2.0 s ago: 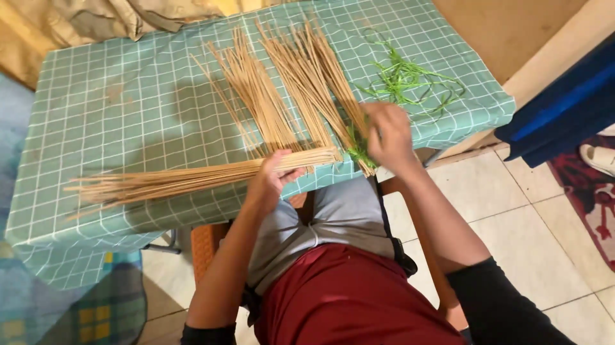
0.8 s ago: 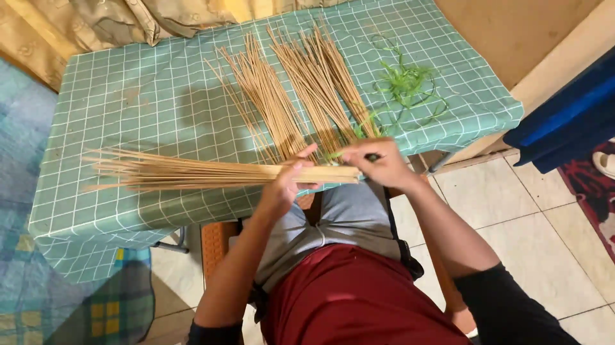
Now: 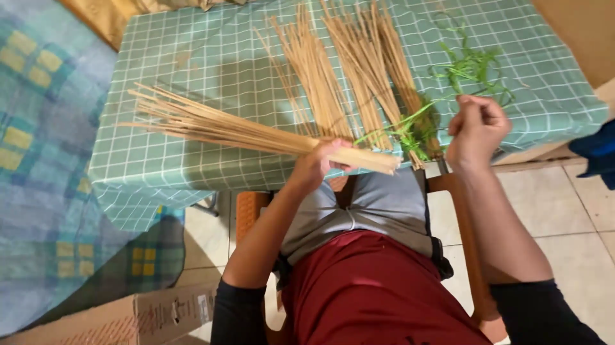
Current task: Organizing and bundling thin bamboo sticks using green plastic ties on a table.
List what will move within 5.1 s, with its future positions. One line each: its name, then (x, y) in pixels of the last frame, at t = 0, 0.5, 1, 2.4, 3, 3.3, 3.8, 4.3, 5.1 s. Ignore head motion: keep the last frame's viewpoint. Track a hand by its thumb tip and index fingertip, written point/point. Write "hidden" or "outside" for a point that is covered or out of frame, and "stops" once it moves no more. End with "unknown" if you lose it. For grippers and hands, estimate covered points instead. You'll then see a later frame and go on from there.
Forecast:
thick bundle of bamboo sticks: (261, 137) (248, 137) (263, 136) (243, 129) (240, 129) (238, 131) (273, 146) (273, 147) (230, 144)
green plastic tie: (399, 123) (381, 110) (354, 144) (365, 154) (355, 147) (369, 133) (403, 125) (366, 128) (343, 154)
left hand: (338, 142)/(351, 147) (302, 125)/(316, 126) (327, 138)/(343, 138) (325, 141)/(337, 143) (320, 140)/(333, 141) (313, 137)/(328, 137) (340, 144)/(357, 146) (336, 141)/(351, 140) (321, 129)/(333, 126)
right hand: (467, 101)/(465, 103) (496, 92)/(487, 103) (386, 154)/(365, 140) (382, 148)/(391, 172) (380, 150)/(387, 171) (417, 125)/(410, 135) (386, 137)/(386, 138) (351, 165)/(373, 181) (374, 165)/(362, 162)

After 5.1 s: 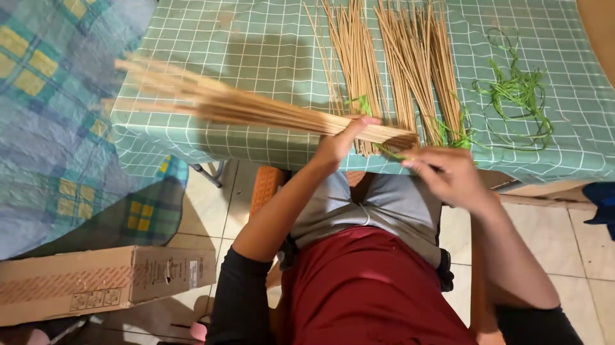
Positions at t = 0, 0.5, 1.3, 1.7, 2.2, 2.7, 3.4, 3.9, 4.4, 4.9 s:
thick bundle of bamboo sticks: (269, 113) (263, 118) (291, 113) (273, 102) (269, 118) (276, 111) (246, 113) (254, 118) (267, 117) (282, 120)
green plastic tie: (382, 147) (377, 137) (378, 145) (371, 147) (372, 129) (379, 147) (363, 126) (368, 128) (369, 140) (376, 162)
left hand: (365, 117)/(376, 117) (365, 125)/(376, 121) (367, 131)/(381, 118) (367, 133)/(377, 121) (359, 118)/(368, 107) (365, 134)/(381, 118) (348, 113)/(357, 96) (348, 119)/(359, 99) (353, 129)/(362, 104) (361, 146)/(376, 122)
right hand: (412, 164)/(401, 158) (388, 161)/(388, 159) (382, 152)/(379, 149) (391, 150)/(391, 149) (364, 174)/(359, 164) (391, 138)/(388, 136) (365, 178)/(363, 174) (373, 168)/(377, 170) (394, 147)/(379, 143) (366, 169)/(378, 198)

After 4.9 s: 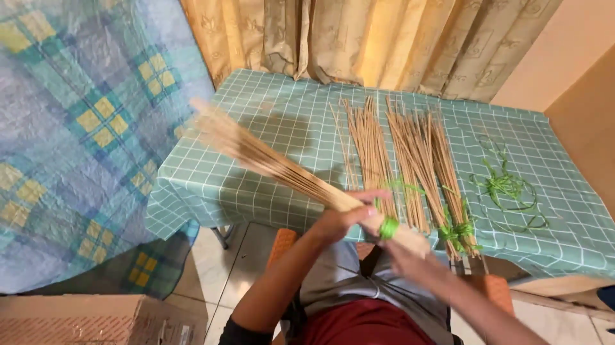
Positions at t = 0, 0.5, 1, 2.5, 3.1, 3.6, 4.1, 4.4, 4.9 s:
thick bundle of bamboo sticks: (309, 184) (301, 177) (280, 178) (285, 182) (265, 201) (271, 189) (279, 184) (273, 197) (271, 194)
green plastic tie: (388, 228) (385, 231) (374, 213) (378, 222) (388, 218) (386, 214) (376, 226) (387, 226) (383, 225)
left hand: (375, 212)/(389, 193) (375, 214)/(389, 201) (363, 197)/(366, 187) (381, 222)/(382, 209) (389, 226)/(393, 219) (385, 218)/(382, 221) (383, 213)/(375, 210) (393, 223)/(386, 218) (390, 219)/(387, 220)
right hand: (378, 235)/(390, 264) (384, 235)/(381, 227) (379, 222)/(379, 227) (383, 228)/(384, 225) (393, 222)/(396, 217) (389, 225)/(394, 209) (386, 228)/(386, 222) (394, 226)/(397, 222) (391, 225)/(391, 224)

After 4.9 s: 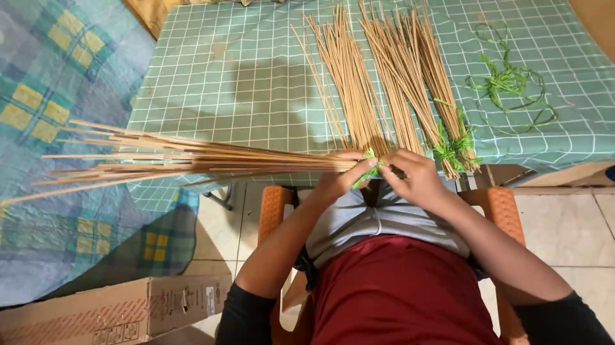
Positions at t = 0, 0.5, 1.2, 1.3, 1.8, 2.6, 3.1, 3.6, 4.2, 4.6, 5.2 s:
thick bundle of bamboo sticks: (235, 161) (255, 124) (277, 118) (282, 119) (324, 92) (433, 72) (429, 82) stops
green plastic tie: (369, 167) (365, 171) (358, 173) (361, 175) (405, 152) (455, 120) (449, 129) stops
thin bunch of bamboo sticks: hidden hidden hidden hidden hidden hidden (397, 93) (383, 90) (325, 97) (346, 94) (353, 88)
left hand: (376, 160)/(372, 161) (369, 158)/(362, 162) (352, 158)/(346, 151) (356, 159)/(350, 152) (350, 143)/(362, 149) (356, 148)/(362, 151) (357, 150)/(365, 153) (366, 137)/(372, 141) (351, 137)/(359, 145) (352, 141)/(358, 155) (357, 142)/(361, 160)
right hand: (380, 164)/(380, 163) (380, 171)/(384, 176) (366, 195)/(373, 173) (372, 196)/(367, 173) (411, 171)/(401, 147) (454, 134)/(458, 118) (414, 157)/(406, 150) (408, 155)/(398, 148) (358, 205)/(353, 193) (360, 198)/(363, 191) (368, 192)/(380, 196)

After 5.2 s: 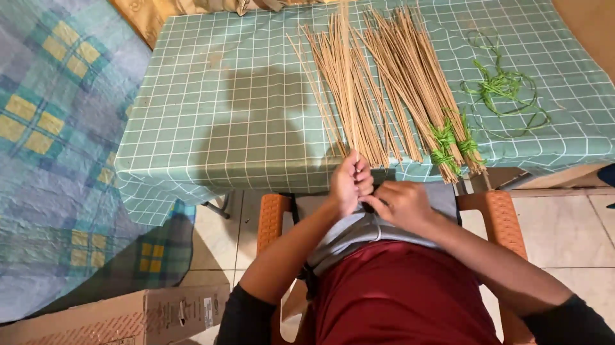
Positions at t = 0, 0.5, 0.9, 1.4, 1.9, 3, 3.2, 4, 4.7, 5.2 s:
thin bunch of bamboo sticks: (349, 96) (316, 91) (350, 80) (337, 88) (357, 96) (358, 84) (347, 84) (346, 89) (351, 92) (351, 90)
left hand: (355, 150)/(359, 168) (339, 139)/(346, 148) (354, 123)/(363, 133) (365, 130)/(372, 137) (366, 131)/(373, 136) (354, 128)/(358, 126) (348, 118)/(354, 126) (348, 120)/(355, 129) (355, 124)/(365, 129) (354, 125)/(364, 127)
right hand: (367, 199)/(379, 203) (414, 168)/(404, 149) (397, 159)/(395, 152) (380, 154)/(378, 149) (369, 178)/(365, 173) (390, 175)/(384, 154) (389, 172)/(384, 157) (398, 157)/(398, 153) (370, 187)/(365, 187) (356, 183)/(353, 174)

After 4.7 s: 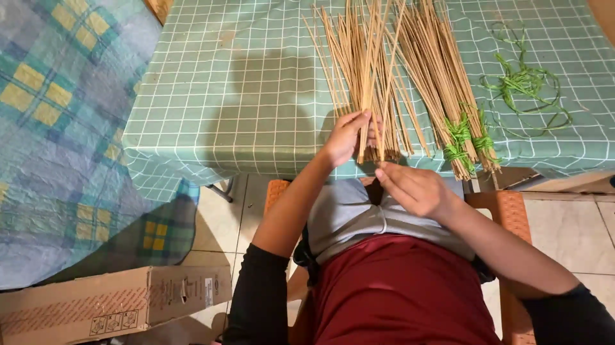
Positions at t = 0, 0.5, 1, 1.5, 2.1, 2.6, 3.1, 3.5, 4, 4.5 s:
thin bunch of bamboo sticks: (367, 79) (367, 76) (362, 72) (360, 68) (361, 64) (364, 67) (359, 71) (352, 70) (358, 77) (359, 75)
left hand: (369, 112)/(378, 118) (368, 114)/(377, 116) (363, 105)/(367, 118) (363, 107)/(366, 118) (363, 107)/(370, 116) (362, 102)/(373, 114) (365, 107)/(370, 117) (361, 106)/(365, 114) (364, 110)/(371, 109) (358, 105)/(369, 111)
right hand: (382, 177)/(377, 177) (366, 172)/(364, 163) (400, 157)/(390, 153) (399, 146)/(388, 143) (404, 157)/(395, 149) (398, 162)/(388, 152) (395, 157)/(382, 146) (390, 160)/(383, 149) (398, 155)/(398, 149) (382, 163)/(377, 160)

